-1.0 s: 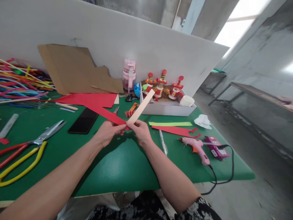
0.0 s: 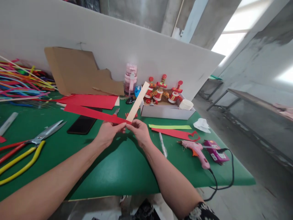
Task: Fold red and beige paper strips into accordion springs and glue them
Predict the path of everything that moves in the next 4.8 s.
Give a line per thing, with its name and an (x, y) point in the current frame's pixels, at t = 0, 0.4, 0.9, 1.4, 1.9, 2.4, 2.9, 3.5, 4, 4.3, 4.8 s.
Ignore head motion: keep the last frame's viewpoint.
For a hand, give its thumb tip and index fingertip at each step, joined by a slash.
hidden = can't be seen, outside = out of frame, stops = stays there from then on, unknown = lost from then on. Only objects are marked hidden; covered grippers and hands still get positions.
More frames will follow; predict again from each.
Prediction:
left hand: (129, 123)/(126, 123) (131, 124)/(127, 124) (131, 127)/(129, 126) (132, 127)/(130, 127) (130, 126)/(128, 125) (131, 125)/(128, 124) (132, 126)/(129, 126) (133, 128)/(129, 128) (134, 128)/(130, 128) (131, 124)/(130, 127) (132, 126)/(128, 126)
right hand: (125, 124)/(129, 126) (129, 121)/(131, 125) (127, 123)/(128, 124) (128, 123)/(129, 123) (130, 123)/(130, 124) (131, 121)/(128, 123) (129, 121)/(130, 122) (129, 122)/(129, 124) stops

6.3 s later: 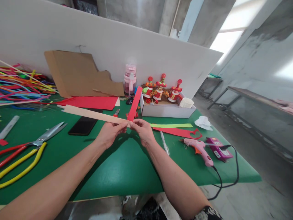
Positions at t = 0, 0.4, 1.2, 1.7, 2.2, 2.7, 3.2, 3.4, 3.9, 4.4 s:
interfolded red and beige paper strips: (129, 122) (128, 122) (128, 122) (129, 123) (126, 123) (126, 124) (129, 123) (128, 124) (139, 112) (127, 119)
left hand: (130, 123)/(128, 123) (132, 124)/(130, 123) (130, 122)/(128, 123) (131, 123)/(129, 123) (132, 124)/(129, 125) (134, 125)/(130, 126) (130, 121)/(130, 124) (131, 125)/(129, 124) (123, 118)/(124, 118) (129, 122)/(126, 121)
right hand: (128, 122)/(131, 123) (130, 121)/(132, 123) (126, 123)/(130, 126) (132, 120)/(133, 121) (129, 122)/(130, 124) (128, 123)/(130, 123) (131, 121)/(131, 122) (130, 121)/(130, 122) (139, 113)/(139, 117) (127, 120)/(128, 121)

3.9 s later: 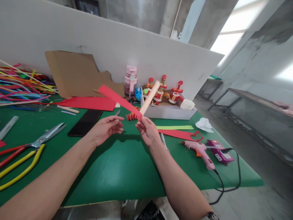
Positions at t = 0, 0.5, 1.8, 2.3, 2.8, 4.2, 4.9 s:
interfolded red and beige paper strips: (140, 114) (128, 121) (129, 124) (128, 122) stops
left hand: (124, 120)/(124, 120) (129, 123)/(127, 123) (131, 125)/(128, 126) (130, 125)/(127, 126) (129, 125)/(126, 126) (130, 125)/(127, 126) (130, 124)/(127, 123)
right hand: (140, 115)/(140, 118) (128, 122)/(129, 123) (129, 122)/(129, 128) (125, 123)/(127, 127) (125, 124)/(127, 129) (126, 126)/(129, 125) (127, 125)/(128, 128)

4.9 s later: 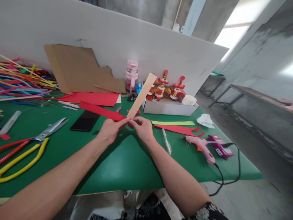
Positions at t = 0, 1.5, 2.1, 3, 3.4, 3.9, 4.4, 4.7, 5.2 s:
interfolded red and beige paper strips: (129, 118) (136, 115) (122, 121) (128, 123) (128, 125) (135, 114) (129, 123) (139, 112) (131, 116)
right hand: (129, 119)/(130, 122) (135, 114)/(136, 116) (122, 123)/(121, 124) (128, 118)/(127, 120) (130, 117)/(129, 120) (138, 113)/(136, 113) (130, 119)/(131, 121) (139, 112)/(142, 113) (130, 117)/(133, 119)

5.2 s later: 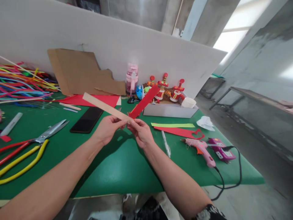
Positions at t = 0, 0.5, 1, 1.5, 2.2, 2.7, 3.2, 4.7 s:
interfolded red and beige paper strips: (130, 119) (132, 121) (123, 124) (125, 126) (134, 119) (129, 120) stops
left hand: (130, 121)/(127, 122) (128, 121)/(125, 126) (125, 124)/(124, 126) (125, 123)/(127, 127) (121, 121)/(127, 119) (132, 122)/(132, 126) (131, 128)/(133, 128) (130, 127)/(127, 131)
right hand: (129, 121)/(133, 122) (131, 119)/(133, 122) (123, 126)/(123, 127) (126, 123)/(126, 125) (135, 117)/(135, 118) (132, 120)/(133, 120) (129, 124)/(130, 125) (128, 124)/(130, 126)

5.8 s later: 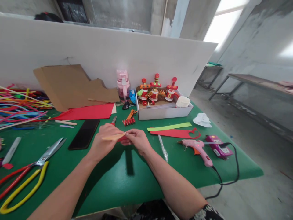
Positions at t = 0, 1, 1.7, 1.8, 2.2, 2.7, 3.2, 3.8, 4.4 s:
interfolded red and beige paper strips: (122, 136) (126, 134) (115, 130) (114, 126) (125, 130) (125, 131) (124, 134) (105, 122) (121, 131)
left hand: (122, 134)/(124, 135) (118, 133)/(126, 130) (116, 130)/(114, 135) (114, 126)/(113, 129) (125, 130)/(125, 135) (125, 130)/(123, 134) (124, 133)/(123, 137) (107, 124)/(105, 126) (124, 131)/(123, 131)
right hand: (122, 132)/(124, 135) (125, 130)/(127, 131) (130, 125)/(127, 127) (128, 129)/(128, 127) (125, 129)/(123, 130) (124, 130)/(122, 131) (124, 132)/(123, 134) (141, 122)/(140, 123) (123, 132)/(123, 136)

